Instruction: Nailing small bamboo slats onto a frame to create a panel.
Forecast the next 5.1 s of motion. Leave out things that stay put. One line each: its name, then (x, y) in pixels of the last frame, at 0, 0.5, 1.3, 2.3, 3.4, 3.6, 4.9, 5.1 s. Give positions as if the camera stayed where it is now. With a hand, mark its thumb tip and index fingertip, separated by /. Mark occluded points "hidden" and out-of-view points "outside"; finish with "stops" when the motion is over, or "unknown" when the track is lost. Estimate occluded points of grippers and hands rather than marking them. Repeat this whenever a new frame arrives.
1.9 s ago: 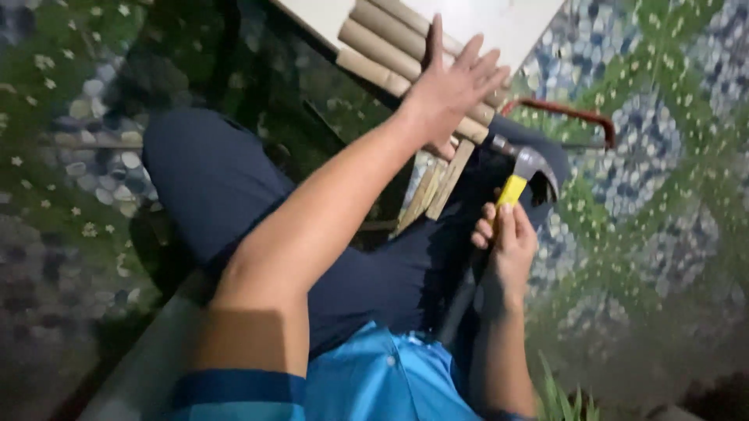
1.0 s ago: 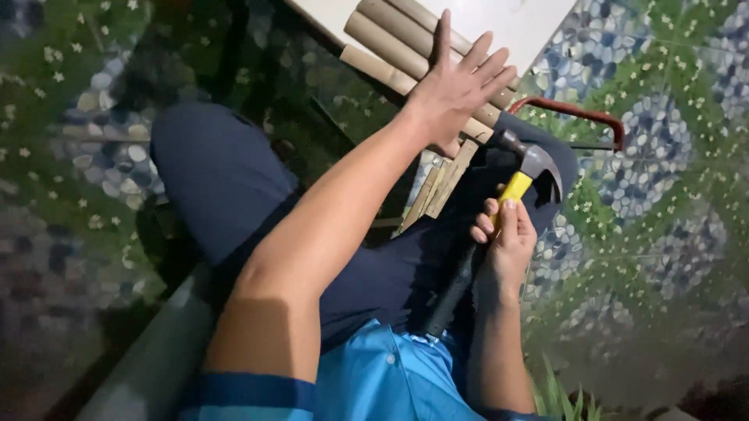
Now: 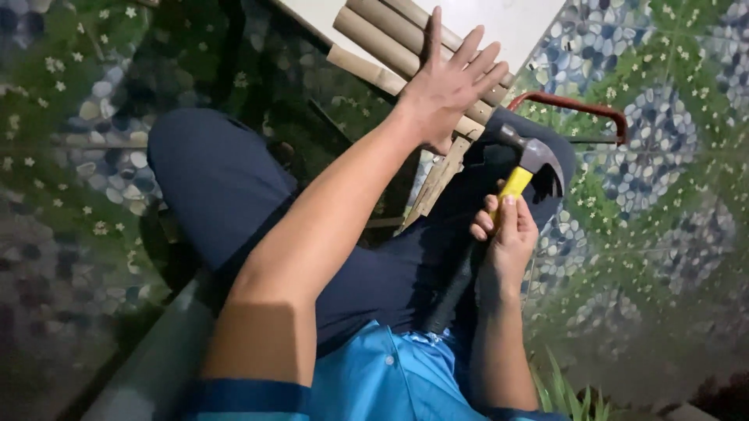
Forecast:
claw hammer with yellow and black handle: (513, 189) (506, 193) (500, 164) (505, 148) (504, 145) (522, 143) (504, 178) (530, 207)
left hand: (450, 144)/(508, 64) (450, 141)/(505, 64) (443, 130)/(510, 64) (453, 115)/(528, 66) (437, 87)/(499, 58) (437, 78)/(496, 57) (439, 79)/(498, 61) (446, 79)/(499, 62)
right hand: (505, 195)/(495, 184) (500, 198)/(490, 185) (470, 145)/(496, 147) (482, 129)/(495, 142) (483, 129)/(499, 136) (510, 138)/(505, 142) (501, 199)/(509, 178) (511, 209)/(536, 190)

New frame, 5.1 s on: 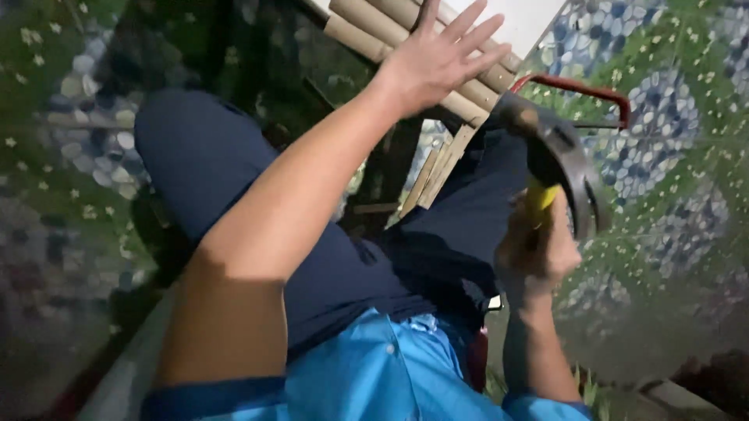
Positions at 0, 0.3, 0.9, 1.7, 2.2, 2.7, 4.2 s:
claw hammer with yellow and black handle: (538, 203) (541, 188) (524, 179) (518, 173) (537, 200) (547, 180) (516, 189)
bamboo slat panel on frame: (421, 47) (423, 41) (425, 53) (429, 41) (426, 50) (425, 45) (441, 42)
left hand: (454, 64)/(512, 47) (450, 63)/(510, 49) (439, 68)/(510, 59) (458, 65)/(515, 52) (455, 76)/(510, 60) (451, 70)/(507, 56) (389, 69)/outside
right hand: (518, 204)/(545, 186) (531, 200)/(542, 186) (509, 199)/(533, 172) (520, 201)/(538, 183) (515, 201)/(535, 180) (532, 195)/(541, 174) (481, 162)/(494, 179)

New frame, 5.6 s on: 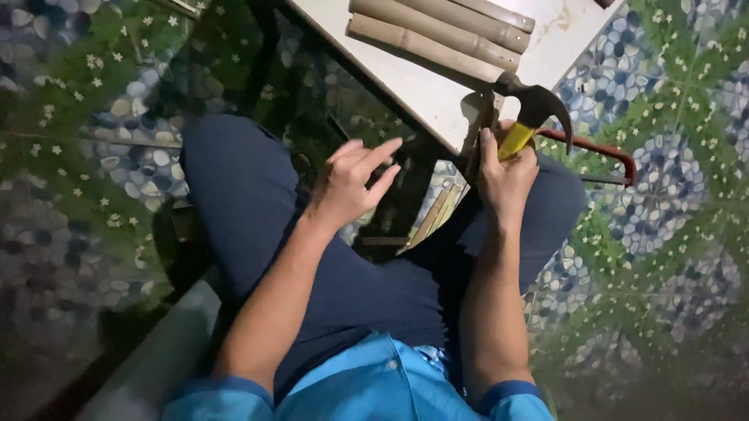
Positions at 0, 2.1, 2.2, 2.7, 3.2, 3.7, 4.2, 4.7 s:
claw hammer with yellow and black handle: (511, 145) (520, 149) (522, 157) (549, 154) (552, 115) (556, 116) (555, 100) (562, 74)
bamboo slat panel on frame: (440, 32) (444, 34) (448, 41) (456, 53) (452, 50) stops
right hand: (484, 135)/(496, 131) (477, 148)/(506, 152) (482, 152)/(504, 159) (540, 151)/(534, 158) (548, 115)/(538, 111) (550, 117)/(534, 123) (547, 97)/(535, 104) (557, 73)/(541, 78)

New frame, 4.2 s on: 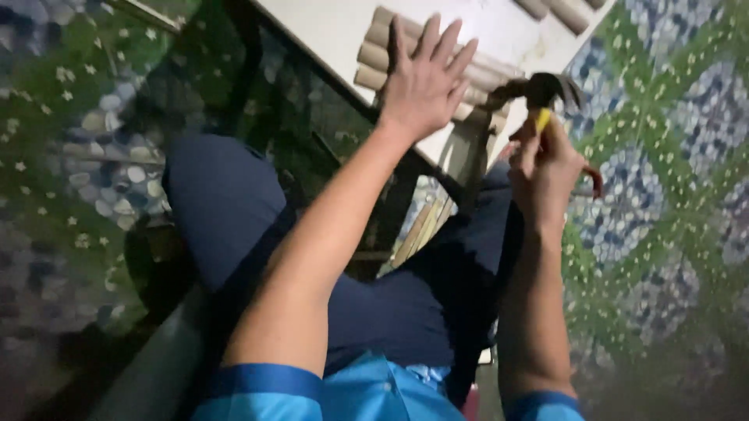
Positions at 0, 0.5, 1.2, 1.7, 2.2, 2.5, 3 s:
claw hammer with yellow and black handle: (541, 123) (547, 98) (551, 93) outside outside outside outside
left hand: (470, 78)/(479, 32) (473, 80)/(482, 35) (472, 81)/(481, 35) (469, 79)/(477, 35) (439, 88)/(436, 91) (459, 91)/(446, 74) (462, 84)/(456, 61)
right hand: (534, 120)/(522, 126) (542, 97)/(527, 101) (543, 91)/(530, 107) outside outside outside outside

